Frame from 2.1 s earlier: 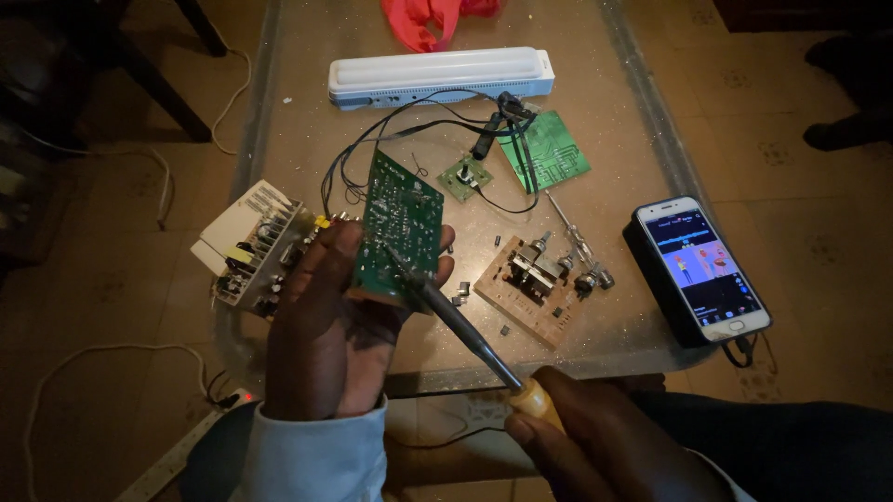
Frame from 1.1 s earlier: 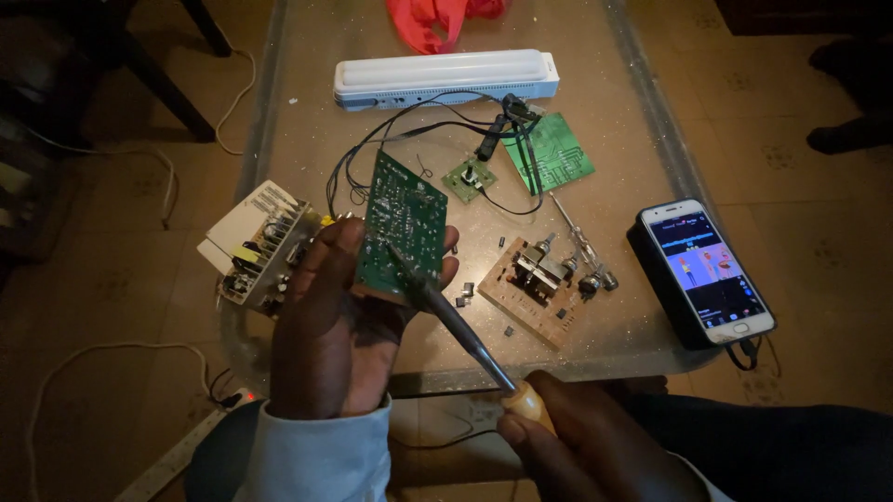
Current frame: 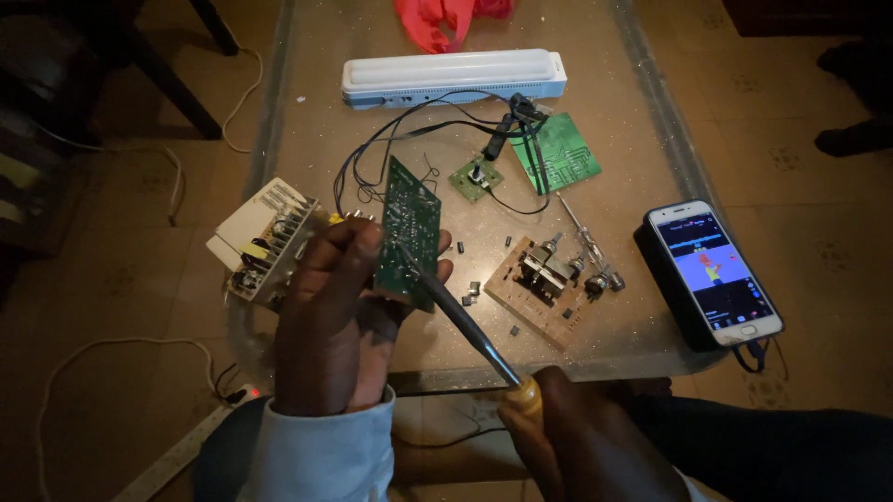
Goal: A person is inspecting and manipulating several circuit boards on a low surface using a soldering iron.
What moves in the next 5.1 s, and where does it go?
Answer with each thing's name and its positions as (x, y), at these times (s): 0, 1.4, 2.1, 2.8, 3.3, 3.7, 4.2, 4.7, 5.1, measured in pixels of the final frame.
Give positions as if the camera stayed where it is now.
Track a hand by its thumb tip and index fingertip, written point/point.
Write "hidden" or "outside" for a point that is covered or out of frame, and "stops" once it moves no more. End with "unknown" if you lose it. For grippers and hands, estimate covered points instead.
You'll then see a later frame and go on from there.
left hand: (366, 243)/(373, 228) (369, 249)/(385, 232) (366, 250)/(383, 232) (369, 251)/(390, 235) (364, 242)/(401, 241) (355, 239)/(387, 226) (361, 239)/(410, 218) (361, 240)/(409, 215) (360, 245)/(397, 229)
right hand: (509, 423)/(530, 411) (509, 415)/(540, 406) (501, 424)/(525, 416) (497, 426)/(523, 411) (506, 415)/(538, 410) (503, 429)/(522, 422) (510, 429)/(512, 438) (507, 425)/(505, 432) (507, 426)/(504, 415)

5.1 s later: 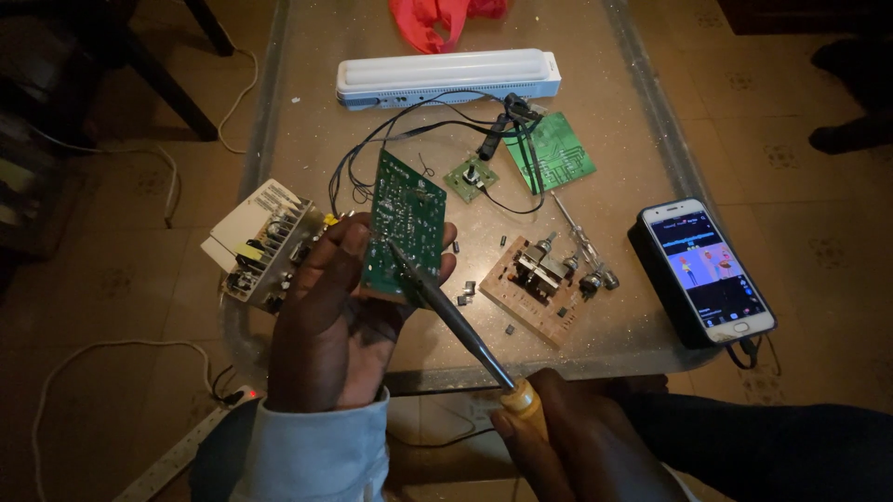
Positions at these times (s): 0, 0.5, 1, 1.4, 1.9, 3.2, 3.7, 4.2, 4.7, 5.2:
green and brown circuit board: (405, 227) (406, 227) (410, 229) (409, 229) (408, 233) (404, 226) (405, 233) (387, 216) (379, 213) (377, 198)
soldering iron with wooden handle: (487, 358) (487, 358) (487, 361) (477, 358) (487, 354) (490, 363) (483, 360) (476, 359) (498, 339) (492, 334)
left hand: (355, 242)/(392, 226) (355, 241)/(398, 220) (364, 240)/(391, 229) (366, 243)/(380, 230) (364, 244)/(384, 231) (355, 242)/(385, 222) (365, 242)/(388, 229) (388, 243)/(370, 229) (427, 241)/(379, 232) (392, 246)/(367, 218)
right hand: (504, 422)/(502, 412) (500, 424)/(501, 406) (494, 423)/(508, 420) (495, 425)/(518, 412) (510, 421)/(542, 399) (505, 426)/(504, 430) unknown

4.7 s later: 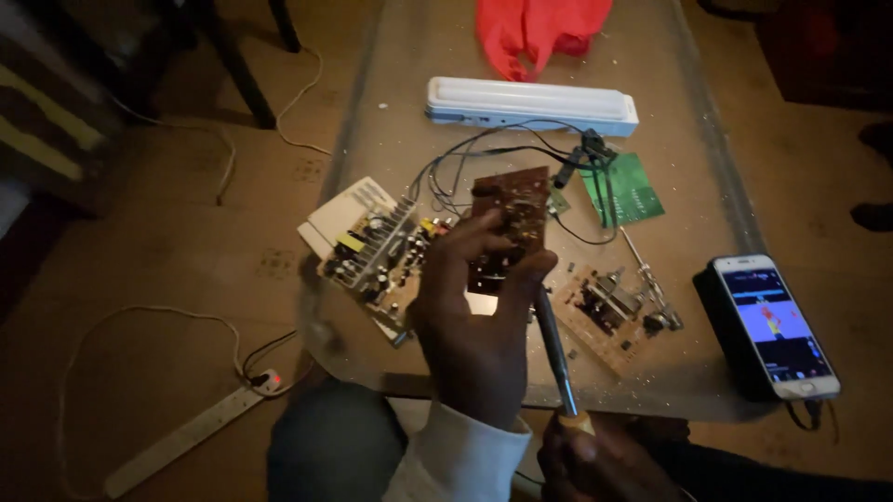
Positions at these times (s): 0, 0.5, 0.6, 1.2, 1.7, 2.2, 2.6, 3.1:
green and brown circuit board: (509, 230) (509, 217) (509, 217) (515, 232) (522, 236) (524, 238) (522, 241) (530, 241)
soldering iron with wooden handle: (558, 367) (556, 361) (554, 358) (579, 362) (568, 368) (544, 374) stops
left hand: (548, 262)/(508, 247) (514, 262)/(499, 233) (514, 260)/(501, 231) (512, 260)/(513, 245) (510, 261)/(515, 243) (500, 257)/(503, 241) (505, 271)/(497, 243) (493, 261)/(496, 242)
right hand: (584, 443)/(549, 450) (582, 425)/(557, 444) (581, 426)/(557, 453) (611, 422)/(583, 427) (585, 432)/(568, 449) (558, 444)/(547, 434) (551, 449)/(543, 432) (548, 445)/(551, 440)

